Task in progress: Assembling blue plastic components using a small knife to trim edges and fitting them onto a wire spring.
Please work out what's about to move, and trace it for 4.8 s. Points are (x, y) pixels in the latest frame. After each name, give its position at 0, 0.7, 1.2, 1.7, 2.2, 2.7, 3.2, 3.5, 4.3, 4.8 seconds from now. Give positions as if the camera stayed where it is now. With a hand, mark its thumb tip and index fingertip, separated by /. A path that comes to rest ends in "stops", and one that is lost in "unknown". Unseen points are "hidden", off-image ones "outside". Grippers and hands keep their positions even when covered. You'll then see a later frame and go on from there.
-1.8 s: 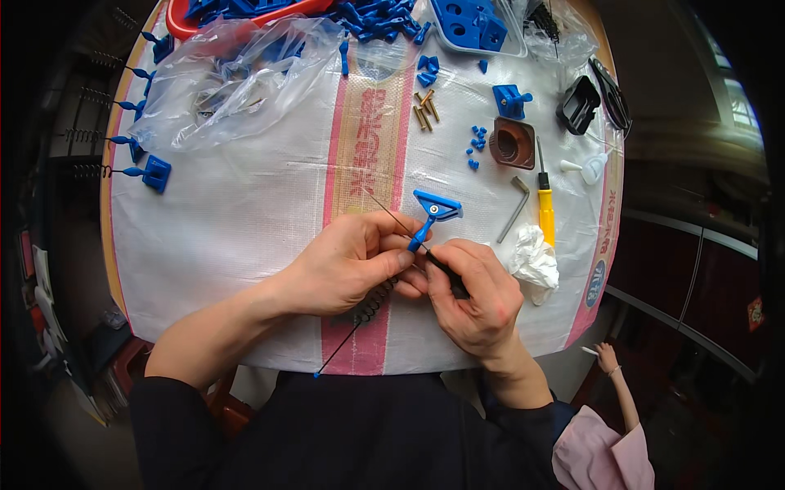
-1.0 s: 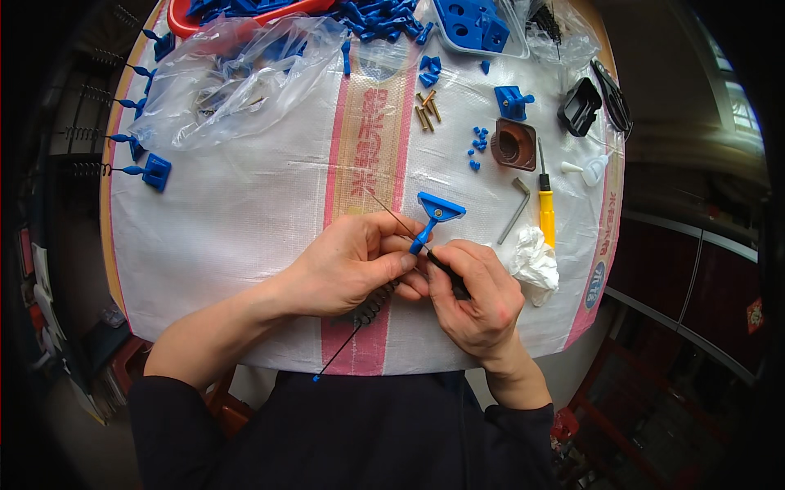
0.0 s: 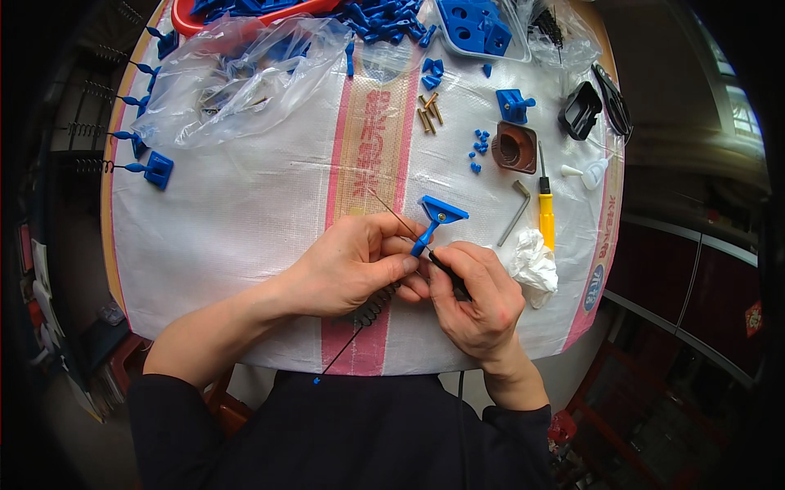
small black-handled knife: (431, 254) (429, 255) (430, 256) (430, 257) (431, 258) (431, 258) (438, 256) (431, 260) (585, 247) (581, 256)
left hand: (419, 258)/(429, 242) (418, 259)/(429, 242) (419, 260)/(428, 241) (419, 263)/(429, 241) (419, 263)/(429, 240) (418, 263)/(429, 240) (415, 259)/(430, 239) (416, 260)/(430, 241) (411, 240)/(427, 231) (408, 235)/(426, 229)

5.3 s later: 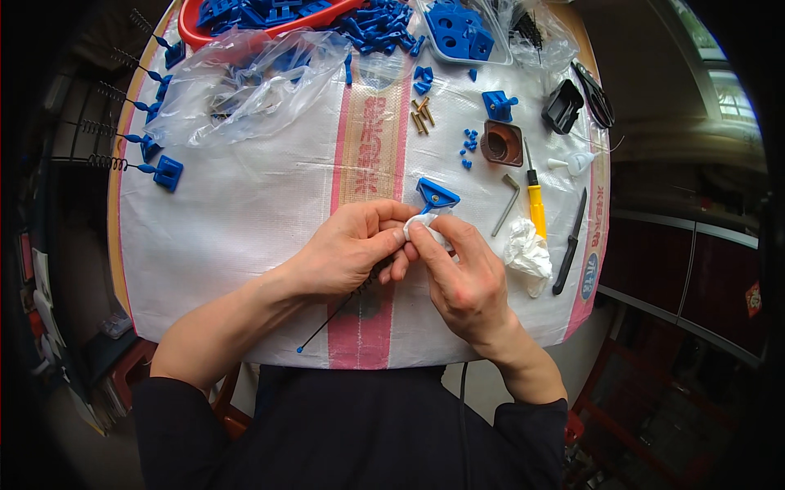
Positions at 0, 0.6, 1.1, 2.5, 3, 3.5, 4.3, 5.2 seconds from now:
blue plastic mount with black wire spring: (412, 229) (416, 224) (419, 223) (403, 201) (398, 205) (399, 198) (402, 190) (410, 208)
crumpled white tissue: (424, 229) (455, 238) (458, 243) hidden hidden hidden hidden hidden
left hand: (407, 229)/(426, 224) (409, 228)/(423, 223) (412, 231)/(427, 225) (398, 208)/(412, 188) (396, 204)/(407, 199) (395, 198)/(412, 180) (398, 208)/(409, 177) (403, 220)/(418, 195)
right hand: (433, 252)/(423, 224) (456, 263)/(448, 238) (457, 270)/(449, 246) (398, 283)/(425, 228) (392, 281)/(417, 235) (407, 270)/(418, 219) (443, 232)/(414, 210) (438, 224)/(436, 207)

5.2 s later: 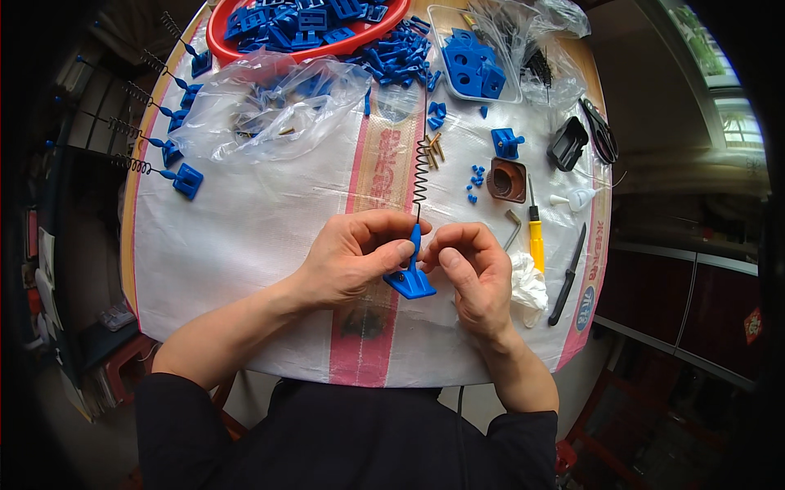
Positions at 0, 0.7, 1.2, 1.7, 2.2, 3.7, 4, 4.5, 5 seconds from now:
blue plastic mount with black wire spring: (416, 239) (422, 248) stops
left hand: (409, 250)/(423, 226) (413, 266)/(431, 236) (417, 271)/(433, 242) stops
right hand: (441, 255)/(440, 239) (428, 258)/(429, 254) stops

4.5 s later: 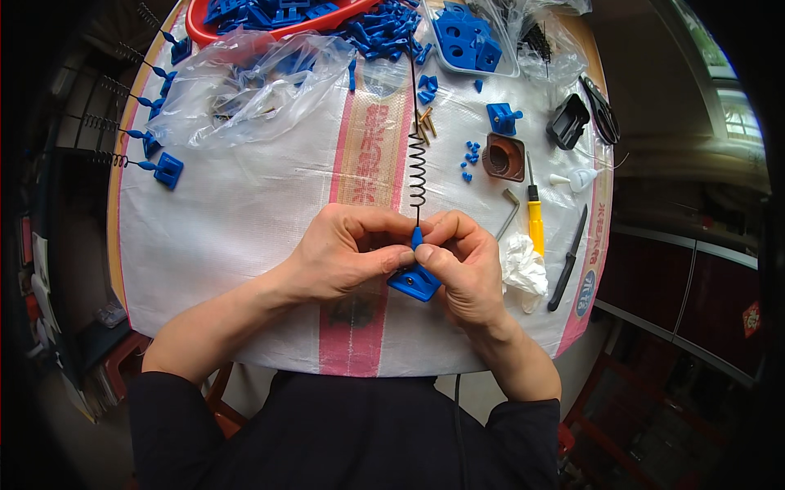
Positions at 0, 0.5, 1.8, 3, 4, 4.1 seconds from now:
blue plastic mount with black wire spring: (417, 238) (416, 232) (408, 224) (416, 232) stops
small black-handled knife: (570, 256) (570, 256) (591, 265) (432, 254) stops
left hand: (411, 259)/(426, 233) (413, 255)/(432, 229) (403, 239)/(423, 218) stops
right hand: (423, 246)/(425, 242) (426, 236)/(423, 240) (589, 271)/(595, 265) (430, 271)/(434, 217) (428, 274)/(435, 225) (428, 274)/(436, 225)

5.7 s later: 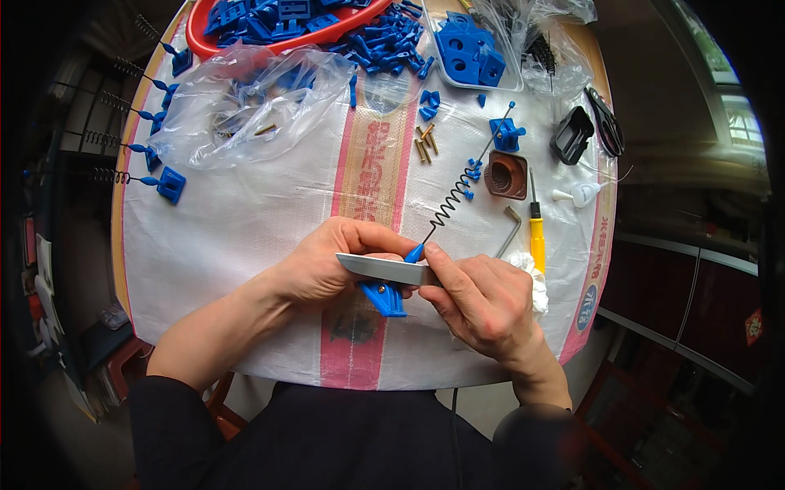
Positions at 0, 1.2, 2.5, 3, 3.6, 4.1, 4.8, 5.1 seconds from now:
blue plastic mount with black wire spring: (415, 254) (414, 255) (414, 256) (409, 249) (401, 243) (408, 236) (408, 246) (411, 240)
small black-handled knife: (428, 274) hidden (425, 274) (575, 236) (567, 272) (568, 278) stops
crumpled white tissue: (469, 318) (469, 318) (469, 318) (469, 318) (469, 318) (460, 320) (399, 245) (436, 255)
left hand: (400, 263)/(421, 254) (402, 263)/(420, 255) (404, 265)/(420, 256) (399, 258)/(418, 246) (393, 231)/(415, 236) (398, 243)/(419, 228) (406, 256)/(425, 238) (403, 251)/(422, 236)

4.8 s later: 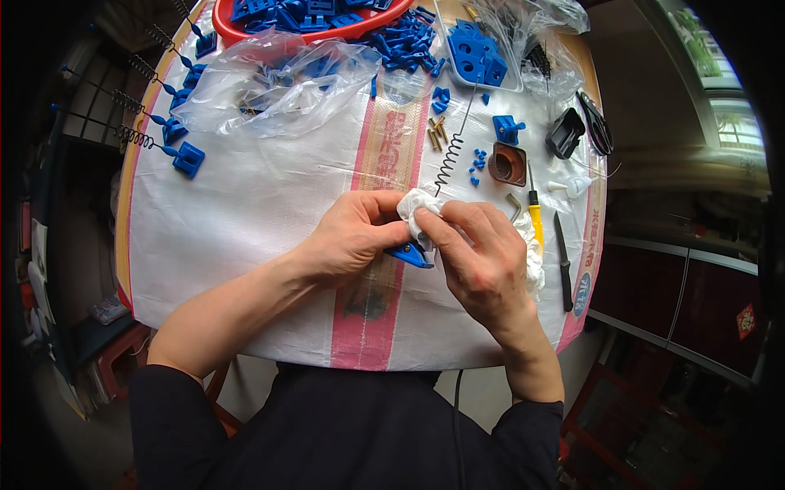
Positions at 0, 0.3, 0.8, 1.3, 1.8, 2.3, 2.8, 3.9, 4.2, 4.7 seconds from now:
blue plastic mount with black wire spring: (422, 220) (424, 215) (425, 217) (419, 219) (409, 216) (410, 217) (408, 214) (409, 220) stops
crumpled white tissue: (420, 212) (450, 225) (474, 230) hidden hidden hidden hidden hidden hidden hidden
left hand: (421, 228)/(436, 214) (418, 224)/(433, 213) (420, 229)/(429, 211) (421, 236)/(421, 217) (394, 186)/(409, 209) (402, 195)/(410, 203) (393, 189)/(404, 194) (397, 201)/(402, 200) (395, 195)/(405, 200) (397, 197)/(409, 196)
right hand: (442, 242)/(429, 213) (466, 248)/(457, 224) (481, 254)/(477, 233) (426, 290)/(454, 239) (408, 271)/(425, 240) (405, 268)/(425, 239) (419, 266)/(424, 228) (415, 265)/(419, 225) (439, 257)/(414, 238) (455, 242)/(413, 228)

